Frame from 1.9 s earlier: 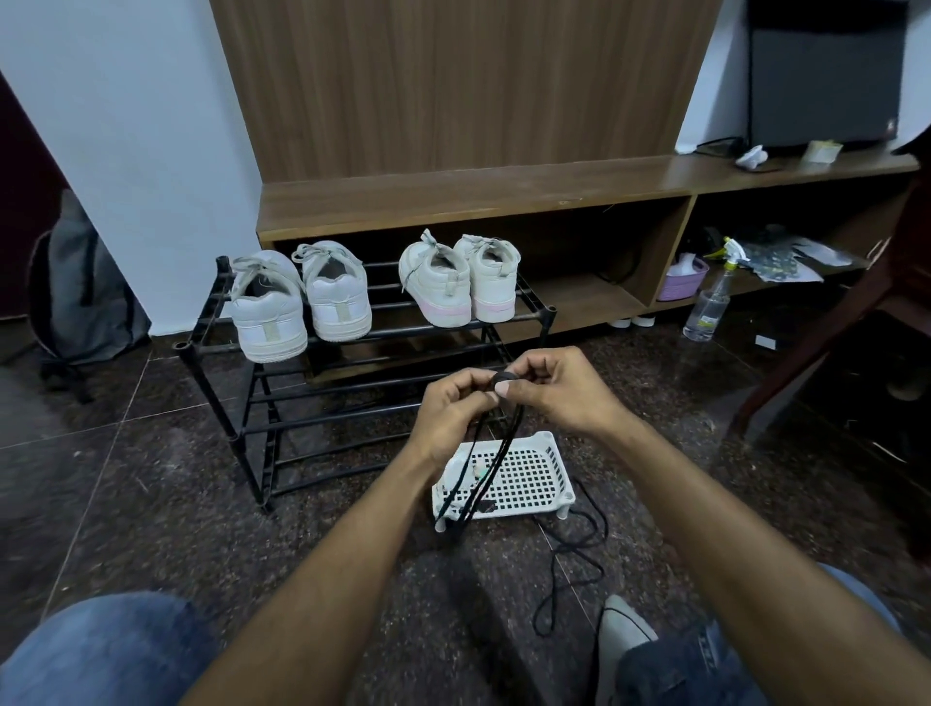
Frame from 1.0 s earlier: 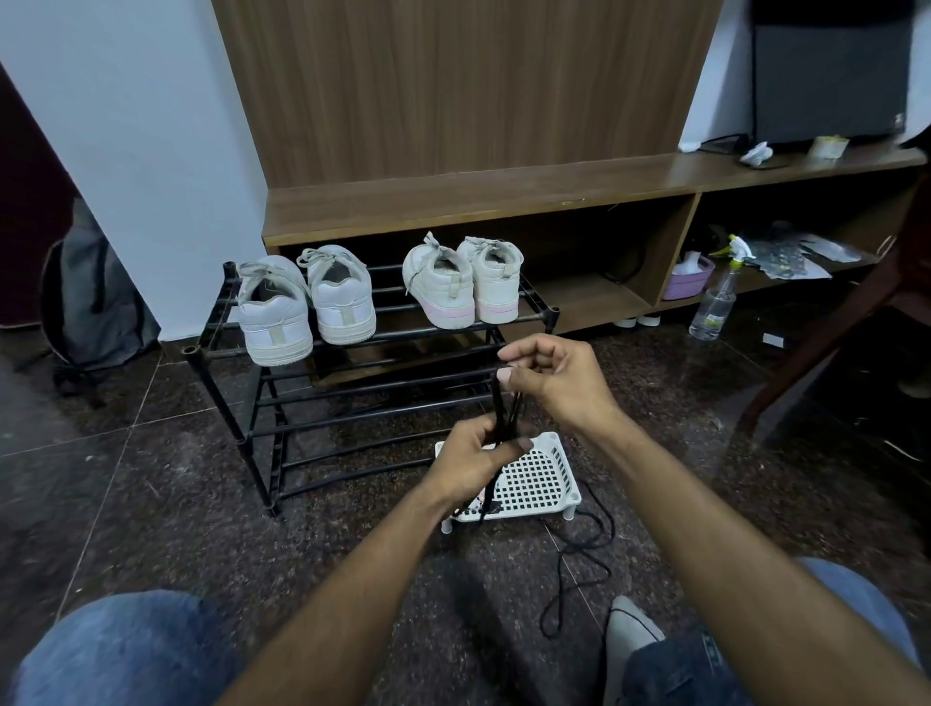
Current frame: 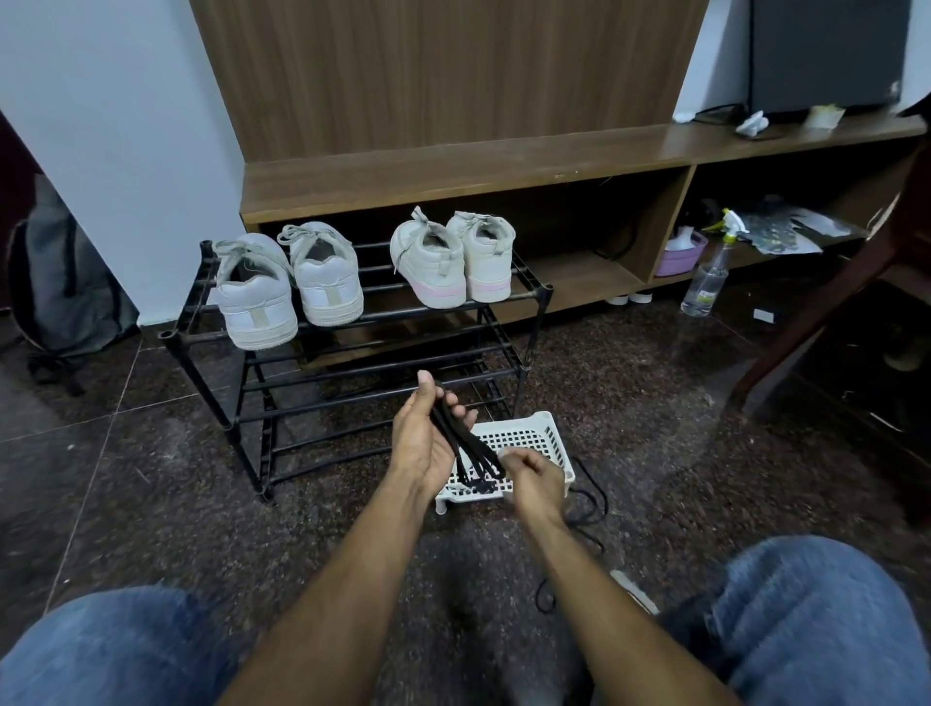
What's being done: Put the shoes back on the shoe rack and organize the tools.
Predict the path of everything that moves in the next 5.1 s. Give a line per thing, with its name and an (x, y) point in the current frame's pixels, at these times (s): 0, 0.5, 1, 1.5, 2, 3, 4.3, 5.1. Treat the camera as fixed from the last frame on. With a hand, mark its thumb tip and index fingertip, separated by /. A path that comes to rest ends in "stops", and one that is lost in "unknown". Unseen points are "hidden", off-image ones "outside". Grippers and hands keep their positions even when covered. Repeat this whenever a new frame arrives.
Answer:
black shoelace: (465, 441) (456, 452) (487, 453) (520, 443) (535, 438) (535, 458) stops
black shoelace: (585, 517) (585, 517) (585, 517) (585, 517) (585, 517) (492, 429) (498, 454) (475, 403)
left hand: (429, 372)/(444, 391) (442, 403)/(452, 409) (450, 445)/(454, 441) (443, 469)/(433, 458) (443, 473)/(432, 461) (449, 580)/(457, 569) (446, 464)/(419, 429) (482, 342)/(466, 367)
right hand: (499, 458)/(495, 452) (446, 456)/(443, 457) (489, 462)/(486, 469) (518, 450)/(532, 448) (522, 465)/(522, 448) (501, 600)/(506, 602) (492, 397)/(503, 407) (493, 394)/(500, 408)

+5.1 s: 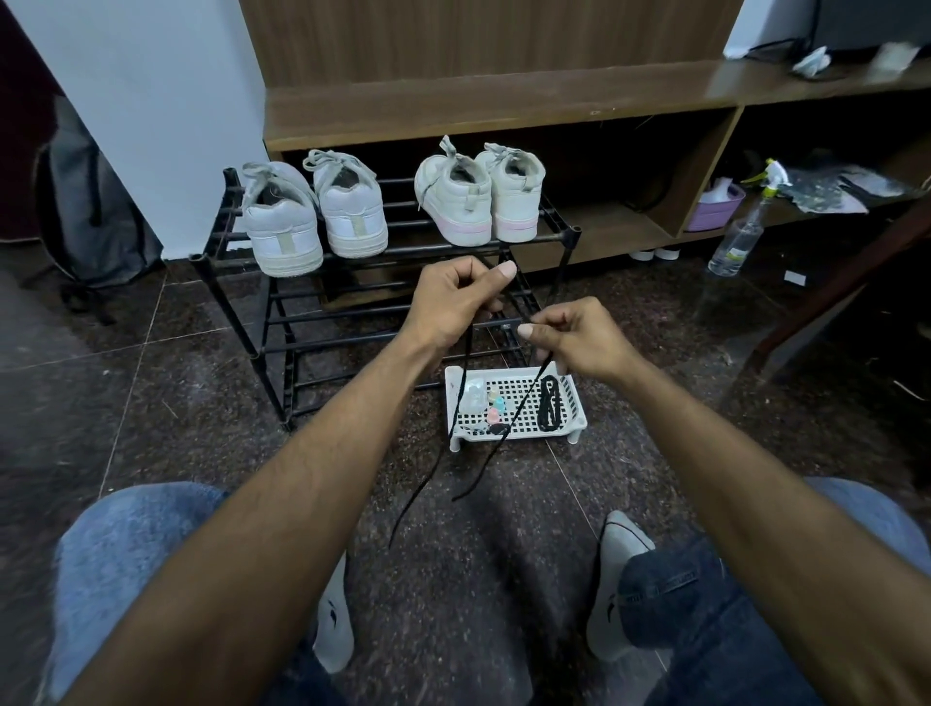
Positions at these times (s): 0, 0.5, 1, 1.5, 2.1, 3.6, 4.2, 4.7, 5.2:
black shoelace: (502, 328) (493, 365) (487, 378) (501, 347) (504, 368) (493, 365) (487, 371) (475, 384) (473, 394)
left hand: (511, 270)/(493, 295) (512, 259)/(505, 283) (498, 293)/(498, 301) (514, 348)/(526, 345) (470, 362)/(470, 371) (465, 399)/(474, 389) (479, 392)/(472, 358) (488, 363)/(498, 365) (477, 353)/(487, 351)
right hand: (517, 327)/(524, 340) (493, 346)/(489, 330) (499, 307)/(507, 317) (504, 264)/(506, 276) (611, 355)/(610, 353) (508, 333)/(508, 331) (488, 357)/(488, 360) (497, 358)/(493, 372) (468, 383)/(458, 395)

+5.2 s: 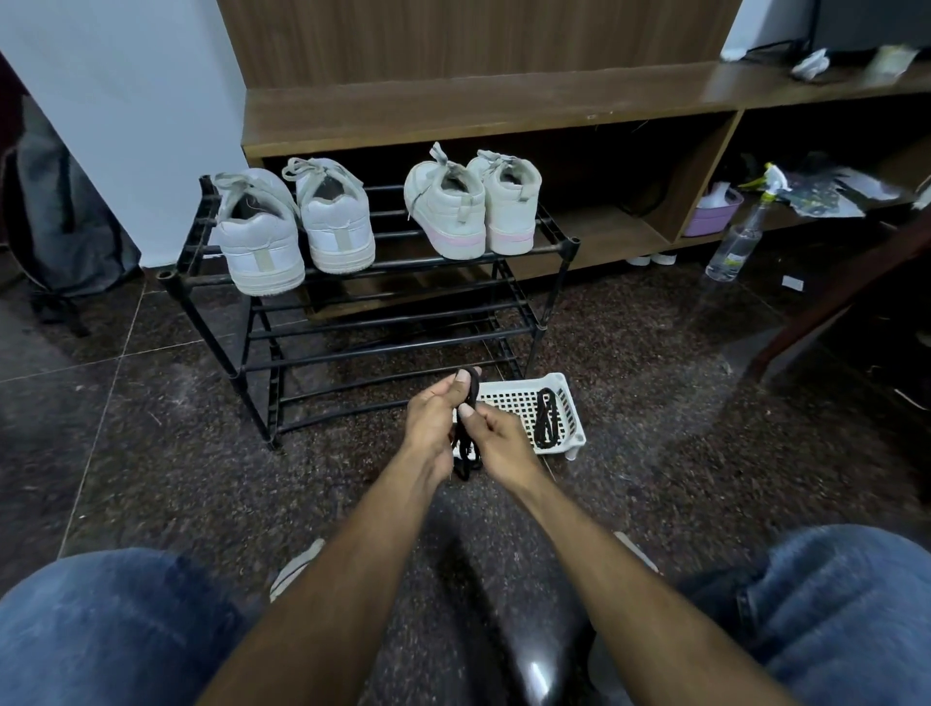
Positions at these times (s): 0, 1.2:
black shoelace: (467, 425) (514, 411)
left hand: (472, 377)/(482, 375) (444, 432)/(441, 423)
right hand: (462, 410)/(451, 425) (514, 420)/(523, 423)

